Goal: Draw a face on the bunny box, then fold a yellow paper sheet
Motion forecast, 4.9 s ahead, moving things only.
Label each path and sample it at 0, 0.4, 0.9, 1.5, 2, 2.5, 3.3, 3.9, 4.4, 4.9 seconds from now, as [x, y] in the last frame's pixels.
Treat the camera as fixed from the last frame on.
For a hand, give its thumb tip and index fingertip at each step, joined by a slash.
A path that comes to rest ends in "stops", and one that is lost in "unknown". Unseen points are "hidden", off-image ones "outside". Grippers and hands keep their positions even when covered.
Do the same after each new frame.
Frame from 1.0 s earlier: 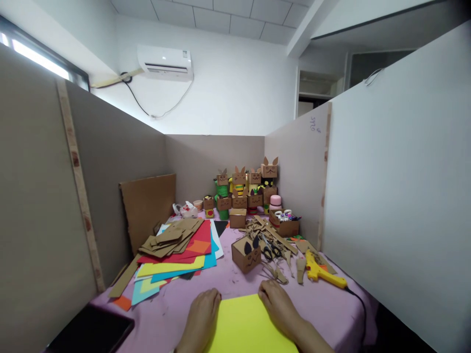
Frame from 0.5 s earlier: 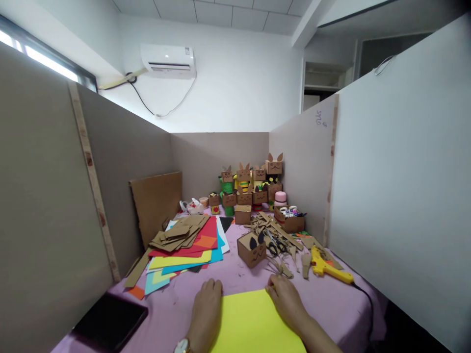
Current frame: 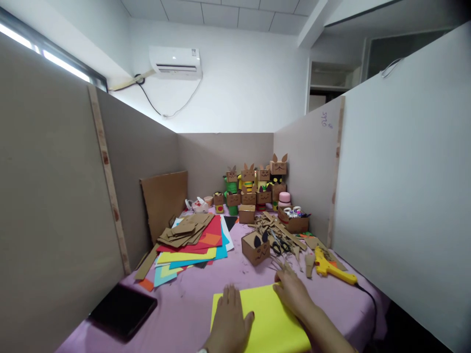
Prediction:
yellow paper sheet: [259, 319] [262, 323] [259, 328] [252, 323] [253, 316] [256, 318] [256, 315] [253, 315] [257, 322] [254, 333]
left hand: [249, 314]/[237, 290] [243, 318]/[241, 290] [256, 326]/[250, 301] outside/[264, 347] outside/[262, 349] outside/[260, 343] outside [254, 348]/[251, 338] outside/[258, 351] outside
right hand: [275, 282]/[273, 281] [235, 316]/[239, 291] [272, 311]/[271, 288] [272, 311]/[272, 288] outside/[250, 328] outside/[252, 331] outside/[262, 349] [268, 345]/[270, 336] outside/[258, 337] outside/[286, 344]

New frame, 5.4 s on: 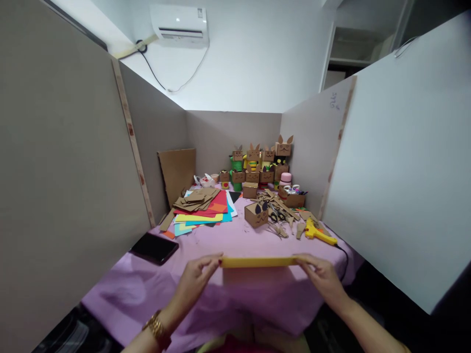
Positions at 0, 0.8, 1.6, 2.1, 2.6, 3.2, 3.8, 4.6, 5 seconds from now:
yellow paper sheet: [258, 262] [253, 242] [258, 265] [289, 282] [288, 283] [286, 282] [278, 287] [250, 270] [247, 261]
left hand: [220, 262]/[228, 263] [230, 253]/[233, 250] [247, 274]/[253, 265] [244, 272]/[271, 280] [252, 278]/[274, 281] [259, 292]/[270, 284] [260, 279]/[265, 289] [228, 240]/[222, 251] [223, 233]/[221, 233]
right hand: [298, 261]/[289, 257] [280, 251]/[274, 246] [303, 268]/[291, 259] [303, 284]/[292, 277] [306, 286]/[295, 278] [305, 284]/[295, 283] [312, 272]/[298, 270] [278, 241]/[274, 254] [267, 239]/[266, 244]

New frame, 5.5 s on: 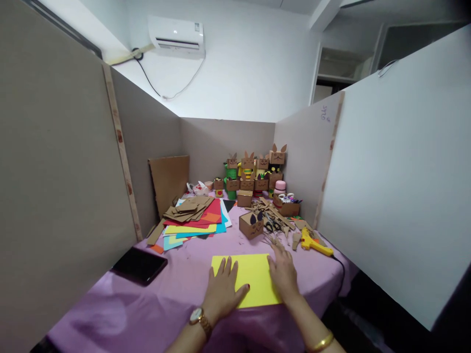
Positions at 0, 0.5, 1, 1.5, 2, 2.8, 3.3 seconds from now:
left hand: [246, 284]/[237, 263] [236, 278]/[232, 263] [224, 274]/[219, 260] [224, 273]/[220, 259] [247, 312]/[247, 281] [228, 297]/[239, 288] [207, 300]/[224, 292]
right hand: [264, 256]/[263, 246] [247, 270]/[252, 255] [263, 271]/[266, 255] [269, 290]/[267, 272] [272, 292]/[270, 274] [250, 298]/[240, 287] [271, 299]/[254, 293]

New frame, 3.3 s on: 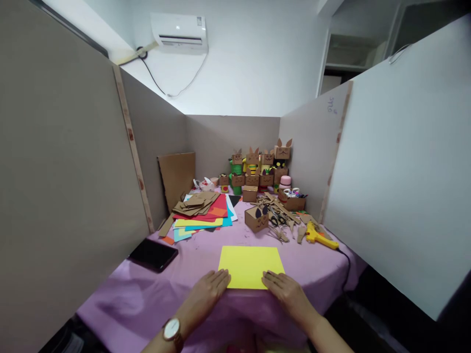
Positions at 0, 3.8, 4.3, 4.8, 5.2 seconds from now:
yellow paper sheet: [251, 266] hidden [260, 273] [259, 265] [259, 263]

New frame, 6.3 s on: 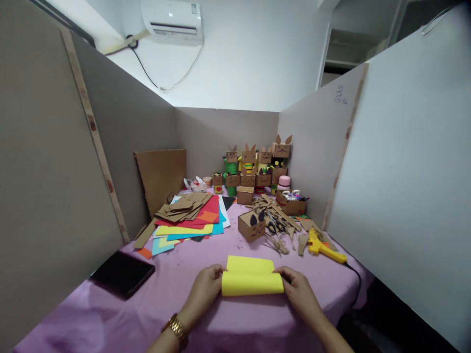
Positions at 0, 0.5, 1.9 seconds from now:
yellow paper sheet: [252, 277] [252, 272] [247, 310]
left hand: [232, 276]/[234, 278] [232, 266]/[230, 261] [231, 302]/[232, 298]
right hand: [278, 278]/[268, 276] [270, 263]/[272, 264] [269, 297]/[272, 304]

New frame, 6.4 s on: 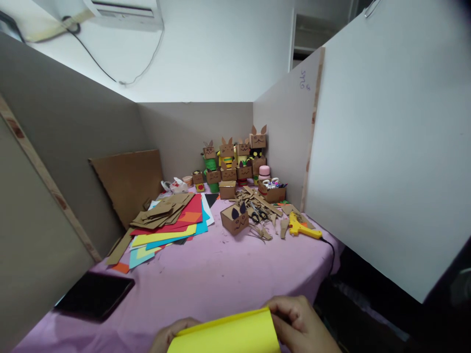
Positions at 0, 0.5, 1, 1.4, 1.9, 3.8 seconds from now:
yellow paper sheet: [227, 335] [227, 336] [240, 340] [232, 295] [235, 299] [234, 310]
right hand: [265, 322]/[256, 335] [265, 320]/[252, 329] [281, 304]/[265, 303] [268, 279]/[253, 276] [277, 296]/[262, 288] [268, 302]/[279, 316]

